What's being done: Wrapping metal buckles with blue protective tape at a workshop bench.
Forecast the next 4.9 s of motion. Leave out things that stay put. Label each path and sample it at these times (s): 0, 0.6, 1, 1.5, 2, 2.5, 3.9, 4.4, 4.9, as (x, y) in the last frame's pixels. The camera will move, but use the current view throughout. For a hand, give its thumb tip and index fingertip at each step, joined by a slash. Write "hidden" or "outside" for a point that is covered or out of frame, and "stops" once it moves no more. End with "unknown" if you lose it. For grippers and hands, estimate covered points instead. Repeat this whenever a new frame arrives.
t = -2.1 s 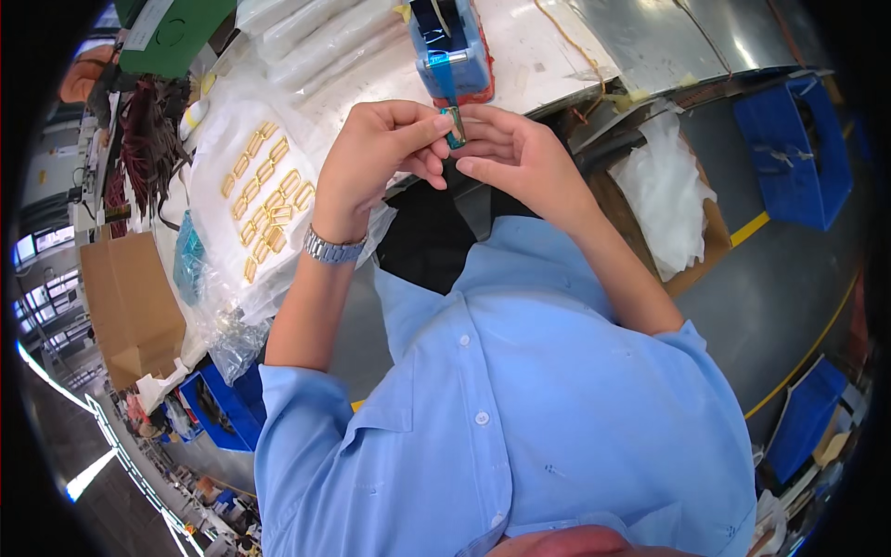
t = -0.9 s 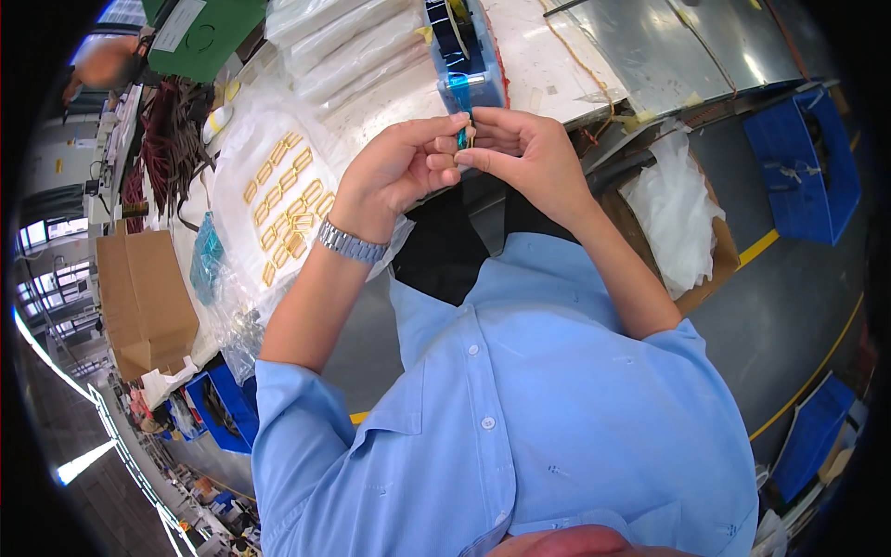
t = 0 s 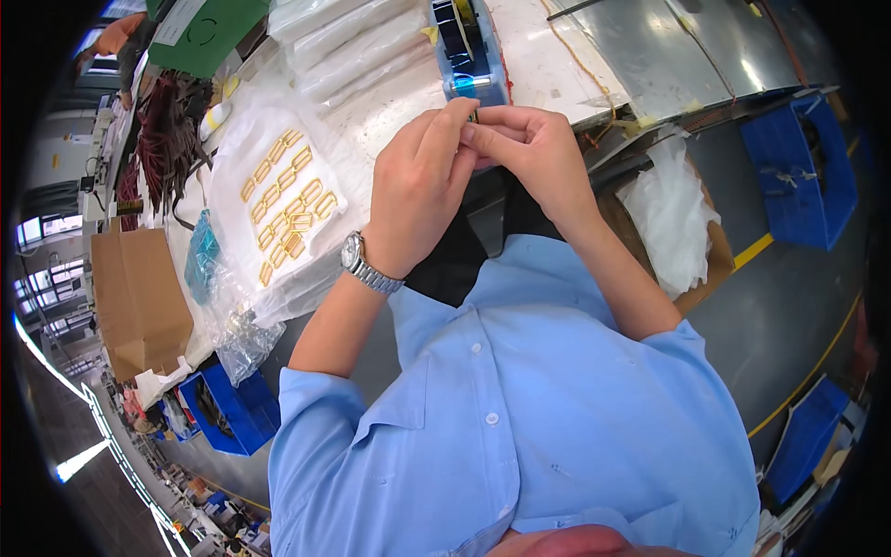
gold metal buckle: (472, 118) (488, 178) (476, 214) (421, 156) stops
gold metal buckle: (326, 205) (326, 205) (326, 205) (326, 205) (326, 205) (326, 205) (326, 205) (336, 196) (430, 188)
blue protective tape strip: (465, 86) (462, 82) (462, 82) (462, 82) (462, 82) (465, 69) (497, 146) (488, 140) (484, 146)
left hand: (468, 142)/(473, 104) (482, 197)/(476, 159) (465, 229)/(465, 197) (418, 174)/(410, 149) (406, 146)/(401, 115) (449, 53)/(474, 18) (388, 199)/(386, 193) (335, 209)/(331, 206) (411, 185)/(419, 184)
right hand: (463, 130)/(459, 122) (501, 191)/(496, 171) (492, 230)/(477, 191) (486, 185)/(476, 153) (477, 59)/(494, 72) (474, 62)/(479, 69) (519, 164)/(514, 166) (511, 174)/(507, 177) (497, 186)/(493, 187)

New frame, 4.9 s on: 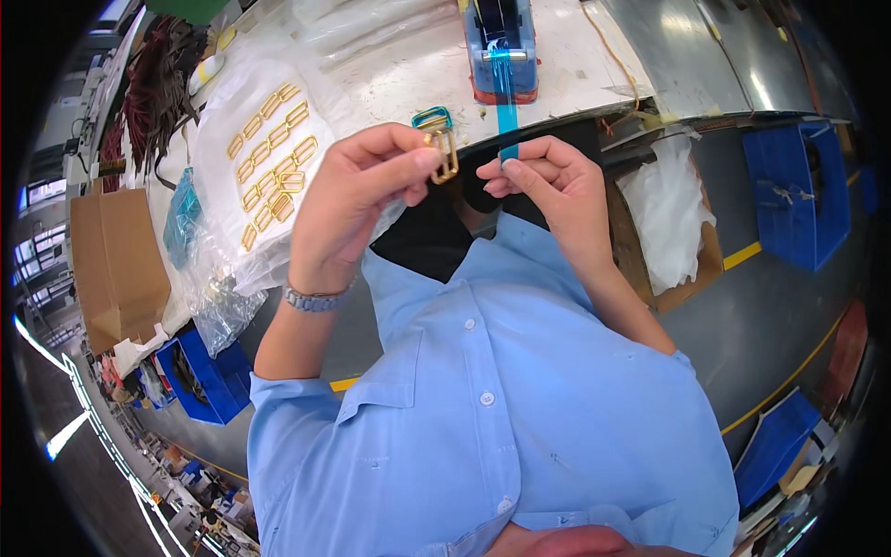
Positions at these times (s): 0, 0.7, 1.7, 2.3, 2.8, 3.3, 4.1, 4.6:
gold metal buckle: (441, 155) (499, 149) (503, 143) (501, 130) (501, 115) (492, 94) (490, 110) (490, 100)
blue protective tape strip: (507, 117) (504, 105) (501, 101) (498, 83) (500, 77) (497, 65) (495, 75) (494, 68)
left hand: (423, 149)/(429, 149) (493, 143)/(493, 149) (498, 139)/(508, 146) (492, 129)/(508, 139) (493, 139)/(495, 139) (492, 105)/(495, 112) (491, 104)/(491, 122) (482, 87)/(469, 113)
right hand: (511, 160)/(506, 161) (513, 169)/(500, 161) (508, 165)/(497, 163) (504, 153)/(512, 130) (497, 133)/(494, 109) (504, 117)/(487, 103) (494, 124)/(475, 121) (488, 121)/(489, 83)

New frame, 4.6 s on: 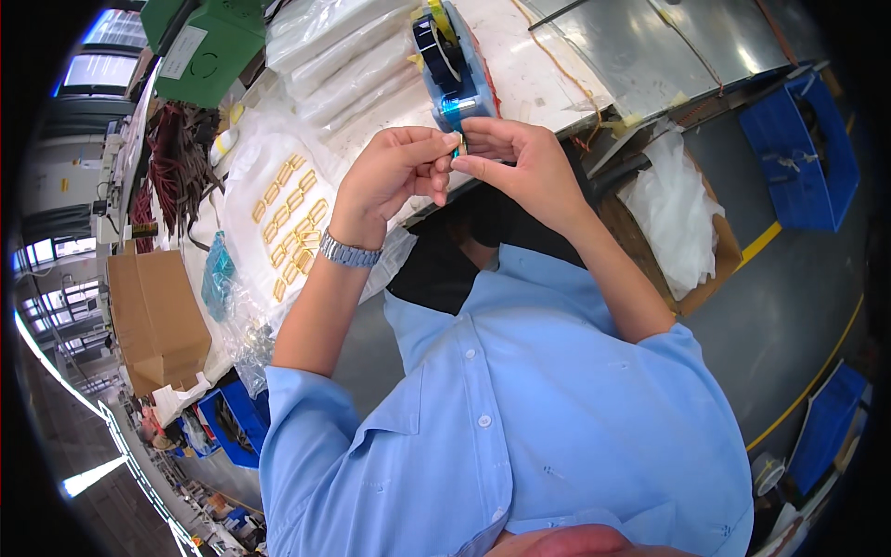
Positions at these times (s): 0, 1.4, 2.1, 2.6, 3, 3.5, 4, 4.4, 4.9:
gold metal buckle: (461, 145) hidden (450, 206) (453, 213) (458, 218) (430, 221) (399, 222) (430, 226) (448, 221)
left hand: (451, 135)/(445, 160) (474, 173)/(475, 149) (442, 219)/(443, 191) (447, 226)/(439, 200) (449, 231)/(444, 206) (425, 236)/(424, 211) (380, 226)/(416, 225) (402, 229)/(435, 232) (420, 223)/(450, 230)
right hand: (459, 165)/(458, 130) (474, 157)/(472, 157) (470, 229)/(449, 179) (469, 219)/(459, 199) (469, 209)/(462, 207) (443, 192)/(437, 213) (399, 198)/(395, 206) (435, 221)/(426, 207) (458, 218)/(449, 206)

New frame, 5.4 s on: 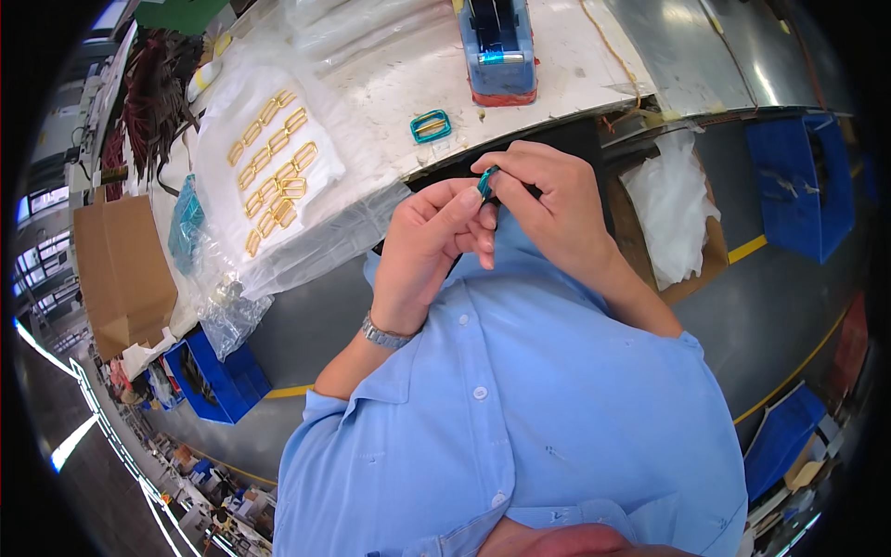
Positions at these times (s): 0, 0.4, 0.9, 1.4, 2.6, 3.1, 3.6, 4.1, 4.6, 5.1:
gold metal buckle: (487, 184) (456, 155) (430, 122) (417, 104) hidden hidden (416, 106) stops
gold metal buckle: (305, 155) (305, 155) (305, 155) (305, 155) (305, 155) (305, 155) (305, 155) (303, 123) (494, 190) (494, 172)
blue protective tape strip: (491, 58) (491, 58) (491, 58) (491, 58) (508, 120) (494, 124) (510, 119) (504, 124) stops
left hand: (466, 188)/(489, 196) (451, 174)/(447, 153) (430, 138)/(419, 101) (418, 122)/(409, 78) (455, 102)/(500, 59) (437, 96)/(480, 55) (300, 164)/(296, 159) (300, 127)/(307, 125) (487, 185)/(487, 188) (491, 170)/(491, 175)
right hand: (497, 175)/(484, 166) (488, 181)/(470, 154) (551, 127)/(534, 107) (510, 50)/(515, 53) (514, 193)/(514, 200) (508, 192)/(507, 198) (518, 191)/(510, 189) (512, 191)/(502, 194) (512, 203)/(499, 194) (512, 204)/(499, 192)

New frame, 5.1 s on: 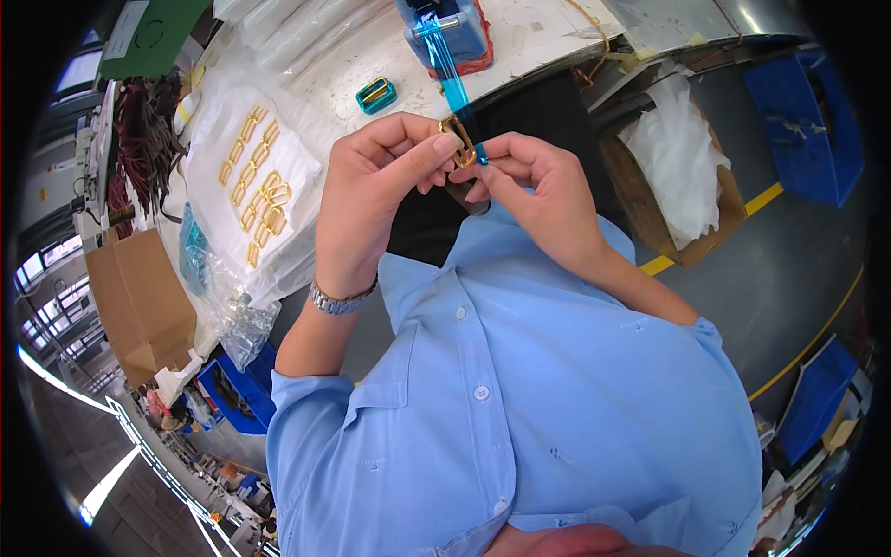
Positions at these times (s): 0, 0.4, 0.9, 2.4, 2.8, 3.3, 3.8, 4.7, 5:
gold metal buckle: (457, 142) (467, 146) (464, 140) (470, 133) (463, 118) (465, 99) (444, 99) (433, 77) (427, 65)
blue protective tape strip: (455, 92) (455, 91) (450, 86) (454, 81) (454, 70) (456, 56) (441, 60) (433, 39) (427, 34)
left hand: (449, 140)/(453, 145) (459, 141)/(460, 151) (463, 133)/(463, 143) (464, 127)/(476, 137) (464, 123)/(474, 130) (474, 125)/(482, 125) (462, 126)/(457, 114) (437, 73)/(437, 97) (435, 58)/(421, 86)
right hand: (486, 173)/(472, 163) (486, 172)/(474, 158) (467, 166)/(462, 161) (480, 161)/(468, 164) (478, 146)/(486, 125) (478, 121)/(470, 87) (466, 114)/(459, 96) (449, 105)/(443, 60) (439, 100)/(433, 62)

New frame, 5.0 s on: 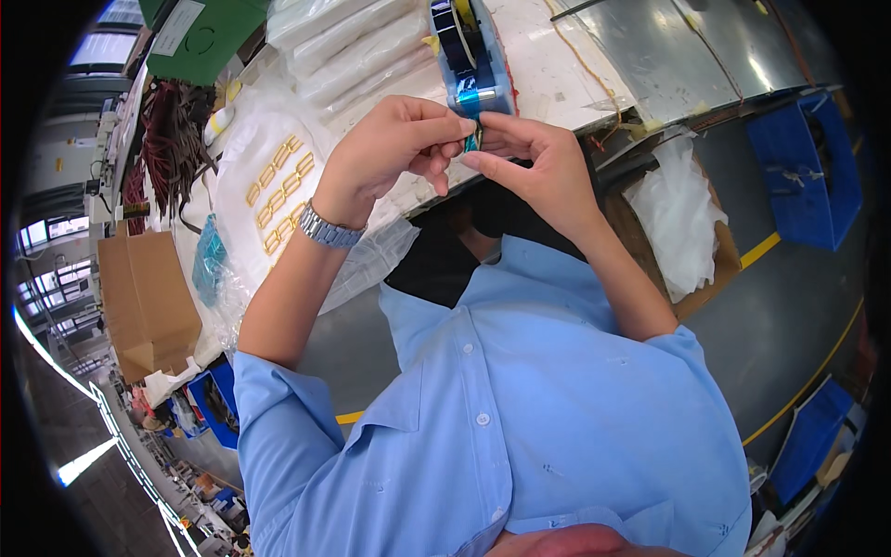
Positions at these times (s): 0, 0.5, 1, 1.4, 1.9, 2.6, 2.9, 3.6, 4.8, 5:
gold metal buckle: (411, 145) (411, 145) (411, 145) (411, 145) (411, 145) (411, 145) (418, 143) (419, 163) (459, 205) (459, 210)
gold metal buckle: (472, 136) (477, 123) (474, 122) (471, 205) (412, 179) (371, 136) stops
left hand: (472, 122)/(457, 146) (464, 156)/(466, 122) (469, 151)/(475, 118) (481, 216)/(472, 179) (427, 189)/(417, 160) (379, 144)/(370, 123) (414, 160)/(411, 151) (391, 164)/(413, 162) (457, 215)/(450, 208) (455, 216)/(449, 209)
right hand: (472, 162)/(469, 124) (469, 140)/(465, 124) (473, 132)/(469, 130) (498, 193)/(482, 180) (461, 177)/(451, 167) (490, 184)/(475, 176) (538, 93)/(524, 81) (447, 180)/(436, 180) (473, 195)/(463, 195) (471, 201)/(456, 202)

